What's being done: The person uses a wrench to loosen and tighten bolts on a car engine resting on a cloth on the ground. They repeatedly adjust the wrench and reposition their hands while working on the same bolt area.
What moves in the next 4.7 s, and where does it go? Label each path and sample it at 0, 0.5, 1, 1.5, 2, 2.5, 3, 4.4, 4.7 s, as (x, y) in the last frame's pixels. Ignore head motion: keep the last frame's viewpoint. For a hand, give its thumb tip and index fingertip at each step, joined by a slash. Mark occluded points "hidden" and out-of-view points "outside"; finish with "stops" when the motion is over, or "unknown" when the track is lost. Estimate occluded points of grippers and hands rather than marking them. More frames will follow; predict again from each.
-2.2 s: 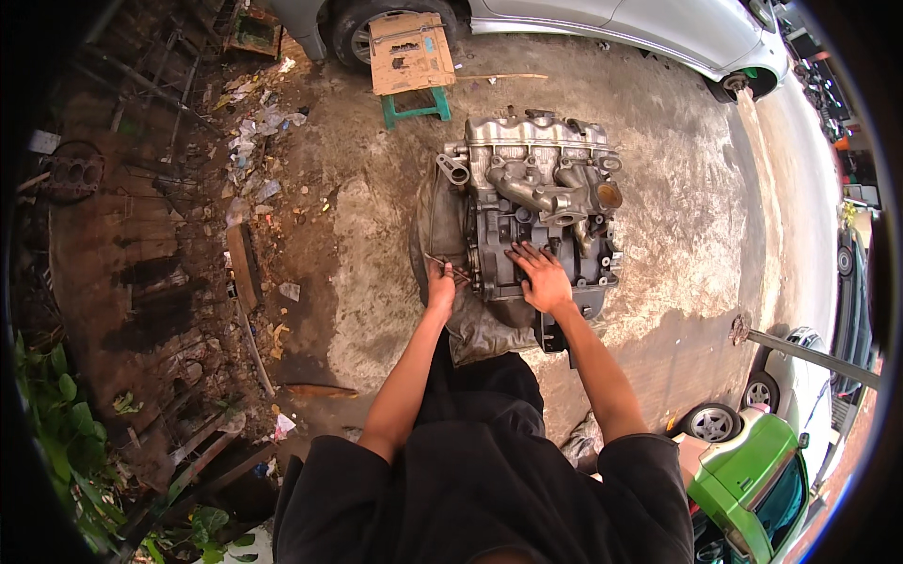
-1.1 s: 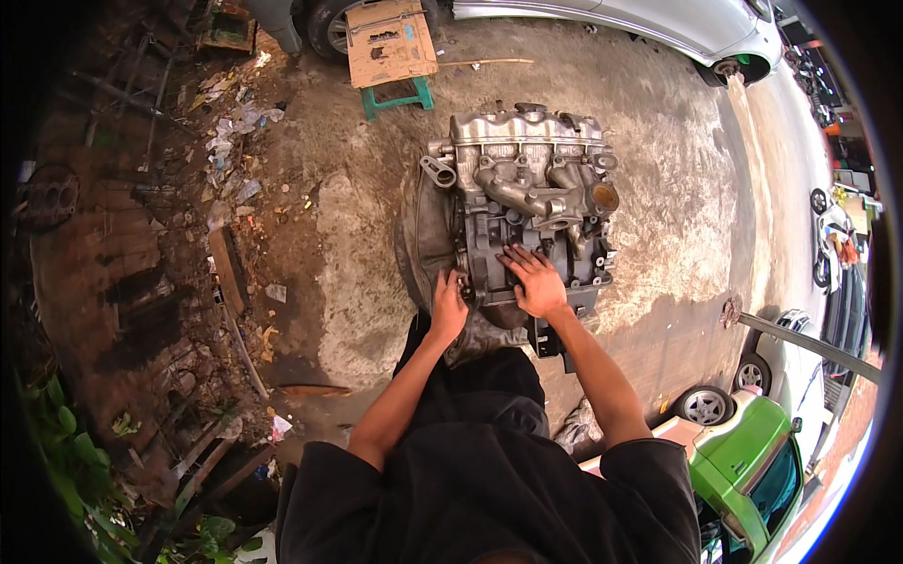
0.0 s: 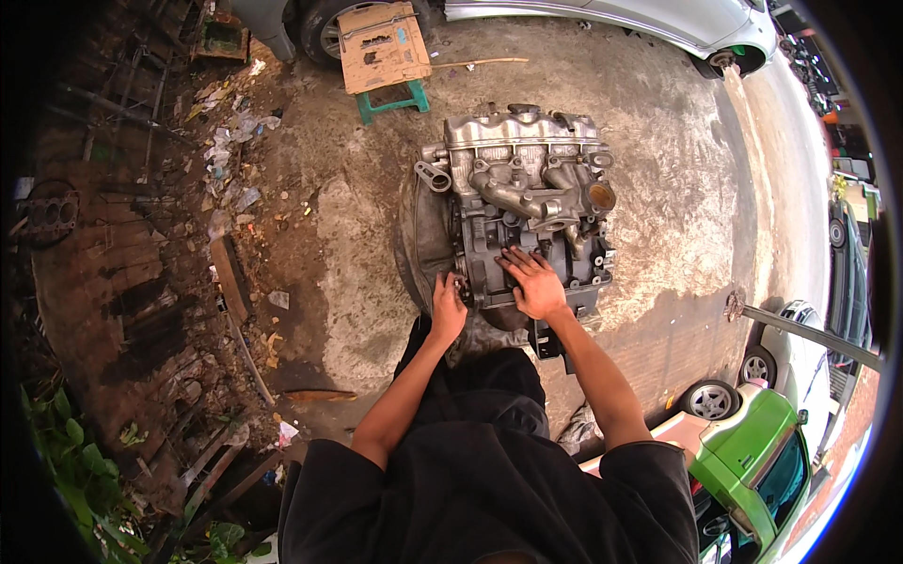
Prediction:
silver combination wrench: (457, 282) (454, 282) (462, 282) (449, 253) (440, 296) (438, 265) (449, 279) (431, 274) (447, 286)
left hand: (452, 294)/(447, 268) (449, 290)/(450, 267) (459, 298)/(460, 274) (449, 258)/(446, 252) (438, 277)/(441, 274) (447, 268)/(429, 254) (456, 280)/(443, 270) (440, 275)/(437, 271) (448, 285)/(451, 277)

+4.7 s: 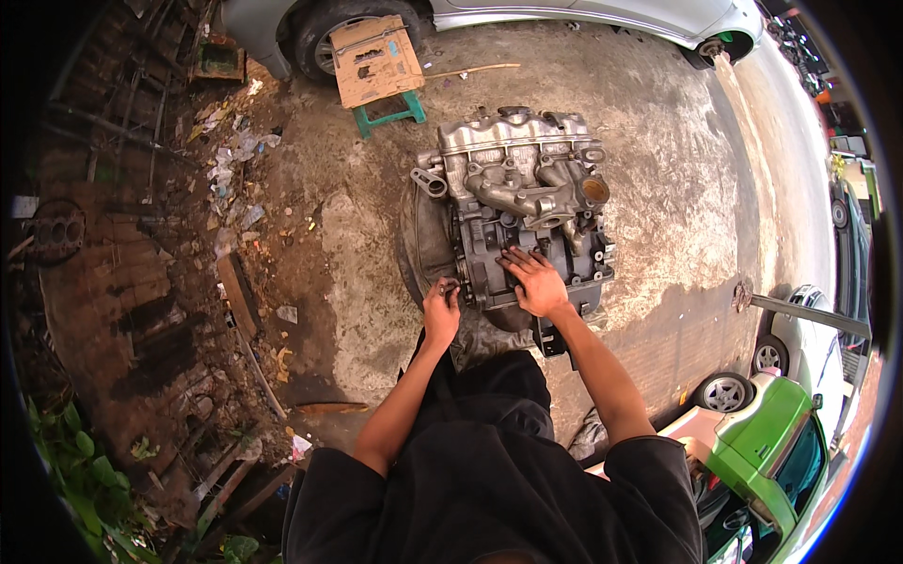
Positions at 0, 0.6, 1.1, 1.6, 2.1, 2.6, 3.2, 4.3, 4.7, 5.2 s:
silver combination wrench: (450, 290) (453, 282) (455, 275) (460, 276) (457, 274) (457, 273) (461, 273) (440, 264) (433, 264) (432, 261)
left hand: (451, 289)/(454, 281) (443, 265)/(445, 269) (460, 287)/(456, 277) (460, 280)/(457, 276) (461, 285)/(459, 279) (463, 278)/(459, 274) (463, 280)/(456, 270) (441, 266)/(424, 253) (446, 276)/(434, 258) (450, 275)/(432, 256)

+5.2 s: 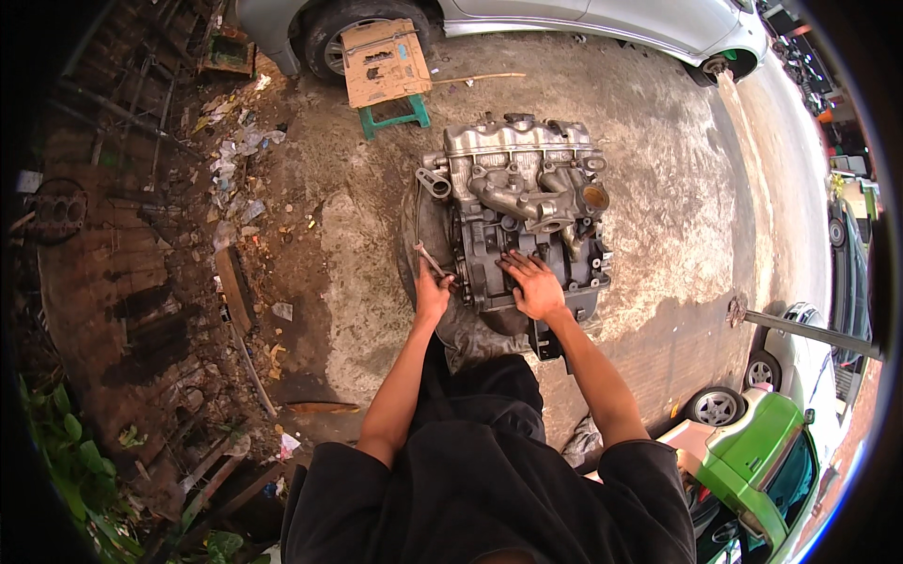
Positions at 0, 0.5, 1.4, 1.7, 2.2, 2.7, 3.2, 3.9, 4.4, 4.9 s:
silver combination wrench: (432, 262) (447, 273) (464, 306) (457, 280) (471, 261) (454, 259) (439, 255) (464, 258) (475, 267) (468, 285)
left hand: (448, 277)/(432, 258) (453, 273)/(441, 264) (453, 294)/(456, 273) (459, 278)/(454, 291) (455, 285)/(455, 270) (461, 283)/(446, 267) (455, 270)/(435, 260) (449, 287)/(445, 267) (451, 286)/(451, 266) (465, 285)/(462, 279)

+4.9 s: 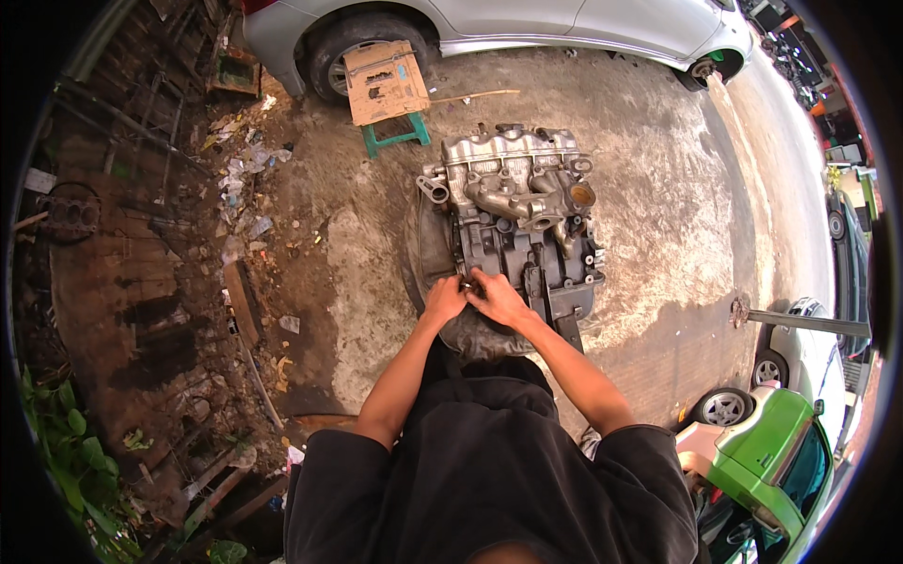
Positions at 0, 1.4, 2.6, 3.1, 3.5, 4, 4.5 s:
silver combination wrench: (468, 286) hidden (469, 294) (461, 291) (458, 266) (462, 285) (447, 275)
right hand: (469, 294)/(470, 280) (513, 293)/(510, 283) stops

